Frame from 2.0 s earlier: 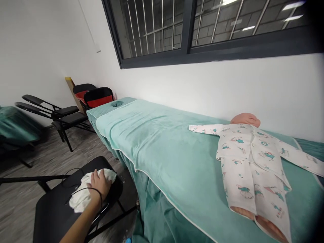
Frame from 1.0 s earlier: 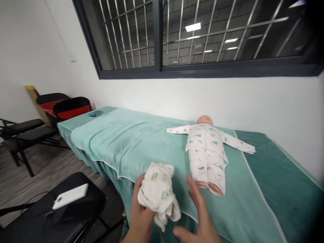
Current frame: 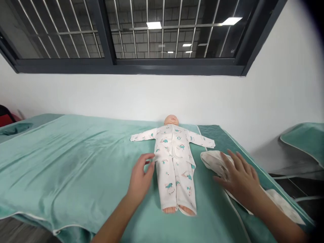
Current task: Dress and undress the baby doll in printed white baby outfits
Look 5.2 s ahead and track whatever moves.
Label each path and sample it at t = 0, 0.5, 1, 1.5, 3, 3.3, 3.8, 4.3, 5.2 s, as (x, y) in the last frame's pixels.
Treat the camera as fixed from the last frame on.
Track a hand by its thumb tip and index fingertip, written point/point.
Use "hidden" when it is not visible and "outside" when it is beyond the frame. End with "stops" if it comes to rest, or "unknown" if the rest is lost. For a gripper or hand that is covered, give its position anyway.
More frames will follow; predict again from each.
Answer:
crumpled cream-white baby garment: (240, 182) (218, 156) stops
printed white baby shirt: (172, 141) (172, 147) (173, 148) (173, 148) (173, 146) stops
left hand: (153, 161)/(156, 156) (170, 127)/(173, 123) (170, 128)/(173, 125) (170, 128)/(174, 124) (171, 129)/(178, 126) (171, 132)/(173, 131) (173, 133)/(175, 131) stops
right hand: (216, 172)/(220, 154) (173, 125)/(171, 123) (173, 127)/(174, 125) (173, 127)/(172, 126) (179, 132)/(177, 132) (178, 132)/(177, 132) (178, 133)/(175, 133) (176, 132)/(174, 132) (177, 132)/(177, 132)

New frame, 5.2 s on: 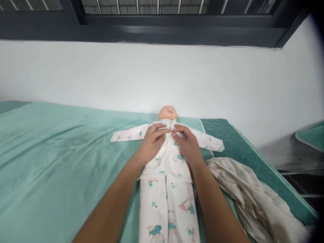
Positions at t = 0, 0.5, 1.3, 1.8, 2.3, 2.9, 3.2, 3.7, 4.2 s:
printed white baby shirt: (168, 148) (168, 148) (168, 149) (168, 149) (168, 148) (167, 149) (168, 149) (185, 151) (191, 148)
left hand: (164, 135)/(174, 130) (167, 135)/(172, 132) (168, 135)/(171, 130) (169, 149)/(170, 147) (169, 147)/(168, 148) (167, 148)/(171, 148) (168, 147)/(169, 149) (155, 130)/(152, 134) (143, 128)/(142, 130)
right hand: (174, 133)/(174, 133) (174, 134)/(171, 131) (178, 132)/(178, 134) (169, 142)/(170, 139) (171, 145)/(170, 150) (172, 142)/(172, 150) (171, 143)/(170, 149) (193, 127)/(185, 127) (187, 131)/(188, 133)

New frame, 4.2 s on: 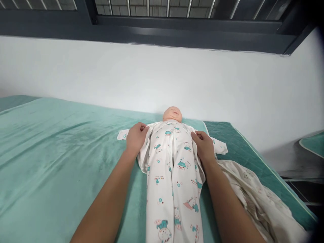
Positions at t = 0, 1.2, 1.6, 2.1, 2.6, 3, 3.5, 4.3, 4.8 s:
baby doll: (173, 115) (173, 115) (172, 115) (176, 114) (184, 112) (182, 114) (175, 114) (179, 114) (175, 116)
printed white baby shirt: (195, 148) (200, 148) (144, 153) (145, 154) (148, 151) (147, 151) (146, 155) (208, 147) (211, 153)
left hand: (149, 127)/(147, 129) (144, 130)/(148, 124) (147, 128)/(149, 127) (139, 128)/(145, 124) (136, 134)/(142, 128) (135, 133)/(137, 127) (148, 132)/(148, 124) (192, 130)/(194, 131) (195, 139)/(197, 134)
right hand: (192, 132)/(192, 134) (196, 127)/(194, 123) (151, 131)/(149, 128) (154, 131)/(153, 126) (163, 125)/(160, 120) (159, 127)/(157, 122) (171, 121)/(169, 118) (204, 135)/(200, 131) (205, 136)/(202, 132)

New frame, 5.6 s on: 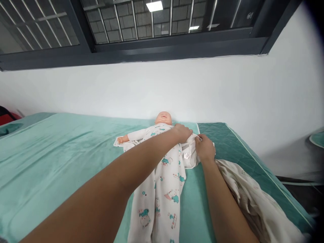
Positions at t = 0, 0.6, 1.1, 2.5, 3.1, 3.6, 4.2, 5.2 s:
baby doll: (164, 119) (153, 116) (154, 118) (156, 121) stops
printed white baby pants: (158, 190) (158, 190) (158, 190) (150, 184) (151, 186) (151, 190) (150, 200) (149, 203)
left hand: (186, 139)/(189, 134) (171, 132)/(177, 128) (175, 134)/(180, 130) (143, 143)/(151, 136) (152, 145)/(152, 138) (152, 144)/(148, 149) (148, 144)/(146, 151) (136, 162)/(137, 170)
right hand: (199, 138)/(196, 137) (202, 138)/(201, 136) (203, 139)/(206, 131) (161, 147)/(165, 130) (161, 149)/(161, 137) (162, 150)/(163, 149) (161, 155)/(166, 156) (171, 151)/(172, 148)

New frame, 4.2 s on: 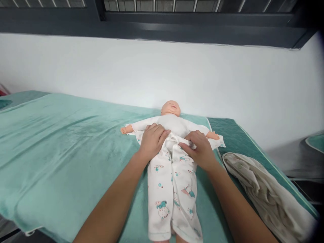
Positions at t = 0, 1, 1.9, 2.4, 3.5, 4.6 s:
printed white baby pants: (173, 187) (171, 187) (169, 182) (170, 182) (171, 181) (171, 174)
left hand: (169, 132)/(164, 139) (156, 149)/(156, 157) (148, 145)/(150, 142) (151, 153)/(154, 141) (151, 151)/(154, 141) (153, 145)/(159, 136)
right hand: (180, 144)/(185, 145) (194, 140)/(193, 137) (187, 141)/(184, 129) (188, 149)/(190, 144) (187, 164)/(192, 158) (182, 152)/(190, 154)

